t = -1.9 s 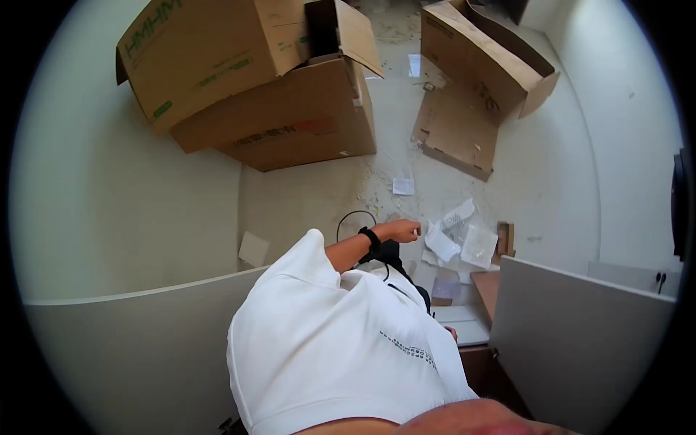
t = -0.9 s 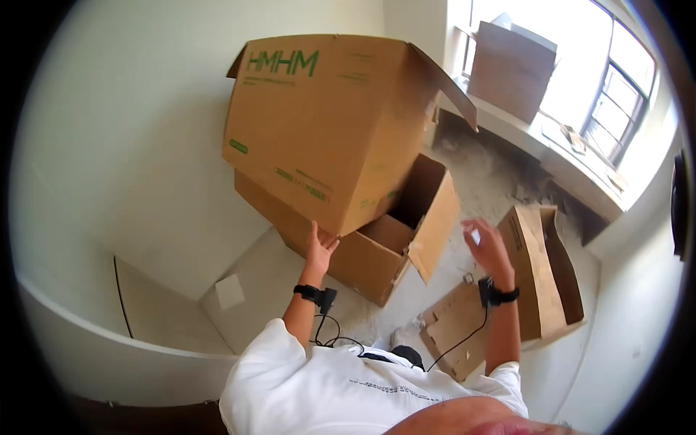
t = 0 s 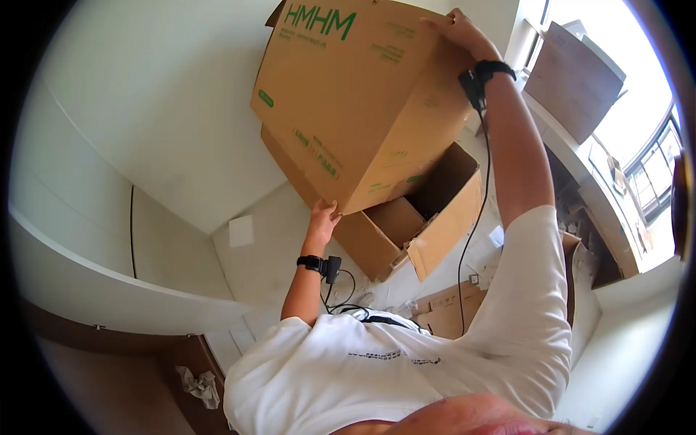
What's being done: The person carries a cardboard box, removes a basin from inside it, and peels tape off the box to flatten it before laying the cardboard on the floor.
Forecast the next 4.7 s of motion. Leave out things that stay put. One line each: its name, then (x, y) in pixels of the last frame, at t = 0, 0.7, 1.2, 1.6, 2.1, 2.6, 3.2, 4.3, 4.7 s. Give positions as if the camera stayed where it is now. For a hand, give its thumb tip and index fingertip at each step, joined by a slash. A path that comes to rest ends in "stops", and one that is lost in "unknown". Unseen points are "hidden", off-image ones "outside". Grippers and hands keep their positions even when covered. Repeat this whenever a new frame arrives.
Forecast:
large cardboard box with green HMHM print: (364, 98) (387, 77) (431, 83) (480, 159) (463, 231) (470, 262) (407, 310) (385, 374) (414, 408)
left hand: (333, 201)/(334, 196) (312, 192)/(322, 188) (310, 201)/(322, 194) (342, 196)/(355, 190) (338, 201)/(349, 200) (338, 203)/(344, 203) (323, 211)/(344, 198) (422, 315)/(415, 316) (428, 349)/(423, 337)
right hand: (424, 23)/(446, 21) (455, 27)/(474, 19) (524, 132)/(557, 108) (547, 308)/(587, 291) (495, 360)/(515, 363) (492, 361)/(526, 348) outside (371, 414)/(379, 421) outside

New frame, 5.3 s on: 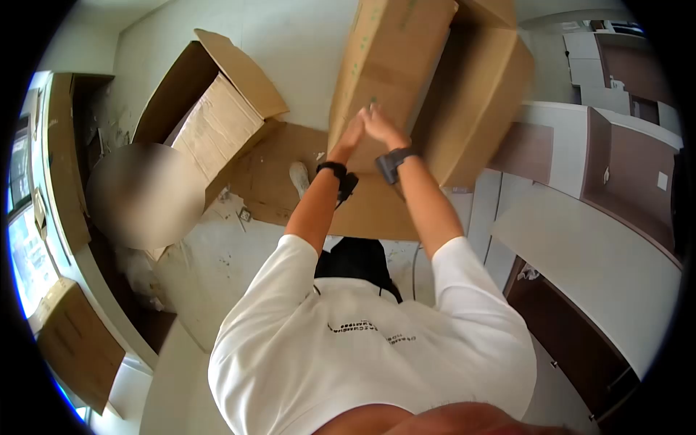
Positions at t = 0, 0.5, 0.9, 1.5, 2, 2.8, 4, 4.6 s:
large cardboard box with green HMHM print: (430, 87) (392, 81) (402, 77) (407, 65) (406, 43) (439, 15) (539, 27) (560, 32)
white rectangular basin: (432, 76) (406, 77) (413, 69) (413, 62) (414, 52) (438, 37) (536, 36) (558, 38)
left hand: (364, 111)/(365, 108) (360, 129)/(345, 122) (328, 119)/(313, 124) (337, 80)/(313, 101) (347, 78)/(330, 83) (384, 28)/(369, 30) (517, 9)/(505, 7) (541, 2)/(534, 2)
right hand: (364, 110)/(376, 95) (414, 144)/(429, 138) (405, 148)/(415, 149) (396, 136)/(409, 149) (416, 134)/(415, 133) (449, 106)/(443, 109) (537, 74)/(533, 75) (553, 66)/(552, 68)

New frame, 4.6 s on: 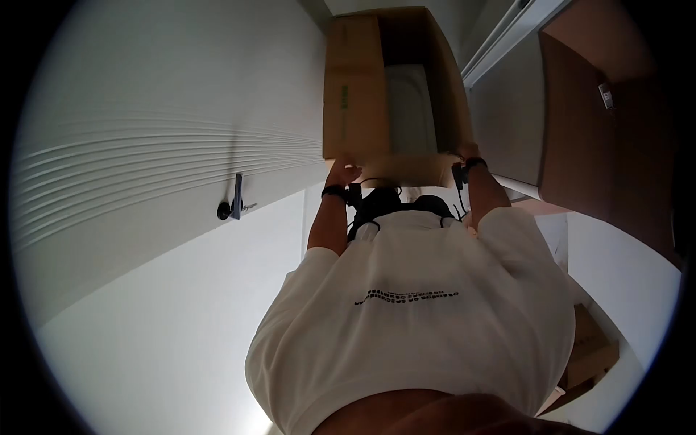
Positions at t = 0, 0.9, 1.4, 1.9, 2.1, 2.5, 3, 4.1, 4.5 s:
large cardboard box with green HMHM print: (396, 96) (400, 17) outside outside outside outside outside outside outside
white rectangular basin: (409, 109) (418, 30) (412, 9) outside outside outside outside outside outside
left hand: (355, 153)/(352, 150) (346, 74)/(337, 87) (356, 37)/(345, 38) (350, 11)/(338, 13) (352, 15)/(345, 19) outside outside unknown
right hand: (457, 148)/(460, 148) (479, 68)/(479, 73) (474, 45)/(477, 47) (458, 12)/(461, 13) outside outside outside outside outside

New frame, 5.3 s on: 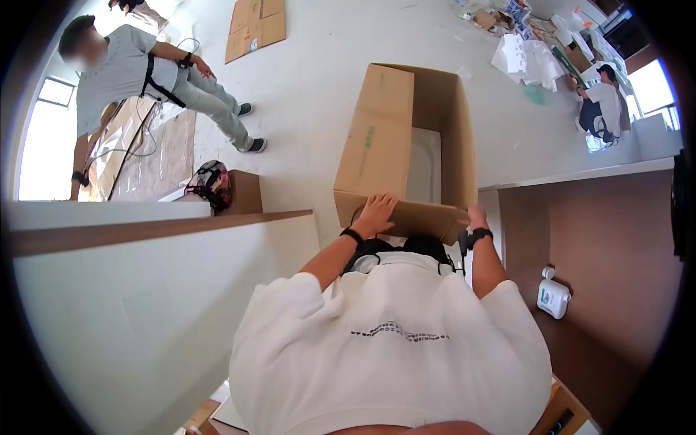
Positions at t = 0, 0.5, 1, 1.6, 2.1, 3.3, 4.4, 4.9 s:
large cardboard box with green HMHM print: (407, 150) (390, 104) (417, 78) (482, 59) (494, 51) outside (478, 7) outside
white rectangular basin: (424, 166) (406, 113) (432, 91) (493, 73) (503, 60) (488, 6) (488, 13) (479, 2)
left hand: (389, 215)/(393, 202) (379, 173)/(382, 161) (414, 142)/(418, 132) (466, 80)/(469, 79) (486, 56)/(487, 58) (469, 8)/(470, 8) (472, 16)/(471, 15) outside
right hand: (466, 202)/(465, 201) (440, 144)/(443, 146) (473, 121)/(473, 124) (507, 117)/(505, 119) (513, 101)/(510, 103) (507, 30)/(508, 35) (505, 40)/(505, 45) (503, 39)/(502, 43)

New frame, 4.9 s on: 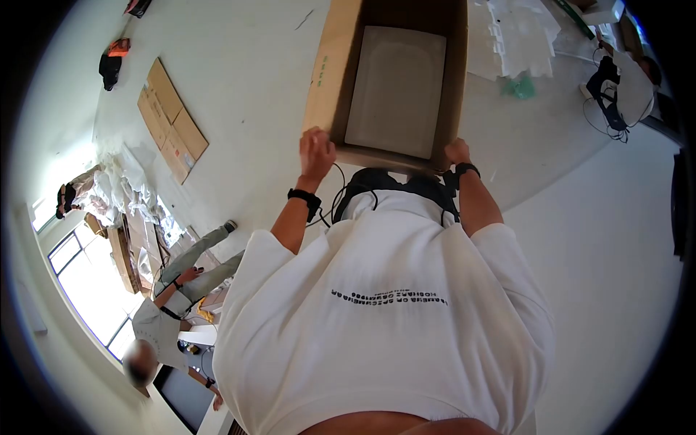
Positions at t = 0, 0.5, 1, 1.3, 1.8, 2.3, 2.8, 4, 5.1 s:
large cardboard box with green HMHM print: (389, 82) (365, 75) (380, 64) (375, 51) (328, 32) outside outside outside outside
white rectangular basin: (396, 91) (393, 85) (399, 74) (394, 63) (346, 31) outside outside outside outside
left hand: (328, 140)/(324, 136) (275, 133)/(258, 130) (319, 126)/(302, 125) (314, 127)/(312, 129) (300, 139)/(301, 142) (328, 70)/(325, 72) outside outside outside
right hand: (449, 146)/(450, 144) (448, 146)/(450, 145) (447, 145)/(452, 140) (448, 120)/(453, 112) (434, 62)/(434, 51) (495, 8)/(495, 1) (558, 43)/(564, 43) (540, 52)/(554, 67) (538, 68)/(549, 86)

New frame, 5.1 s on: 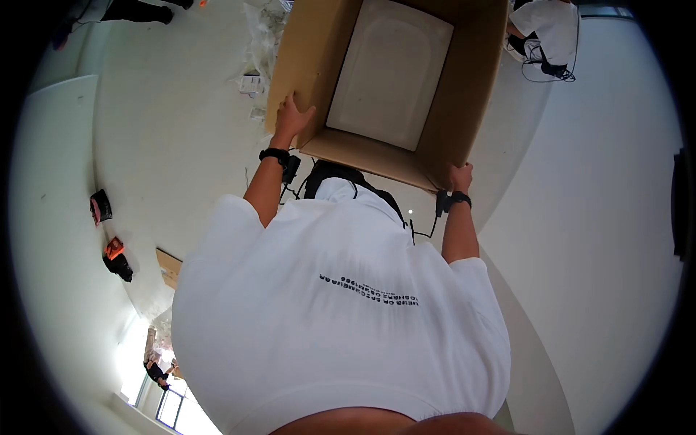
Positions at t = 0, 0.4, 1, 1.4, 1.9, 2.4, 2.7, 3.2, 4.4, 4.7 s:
large cardboard box with green HMHM print: (386, 85) (401, 74) (379, 86) (370, 79) (369, 86) (366, 82) (371, 87) (372, 92) (357, 76) (381, 73)
white rectangular basin: (390, 72) (386, 64) (376, 63) (376, 63) (376, 63) (376, 63) (376, 63) (376, 63) (370, 77) (380, 68)
left hand: (313, 110)/(289, 92) (323, 101)/(306, 84) (326, 117)/(310, 97) (327, 110)/(313, 90) (321, 114)/(306, 96) (322, 111)/(307, 92) (326, 114)/(310, 98) (325, 116)/(308, 101) (313, 96)/(298, 82) (310, 94)/(296, 76)
right hand: (449, 162)/(466, 163) (456, 158)/(473, 155) (349, 98)/(360, 90) (337, 103)/(353, 92) (336, 104)/(355, 95) (335, 94)/(354, 84) (340, 87)/(360, 80) (343, 88)/(348, 74) (363, 121)/(364, 117) (362, 124)/(362, 122)

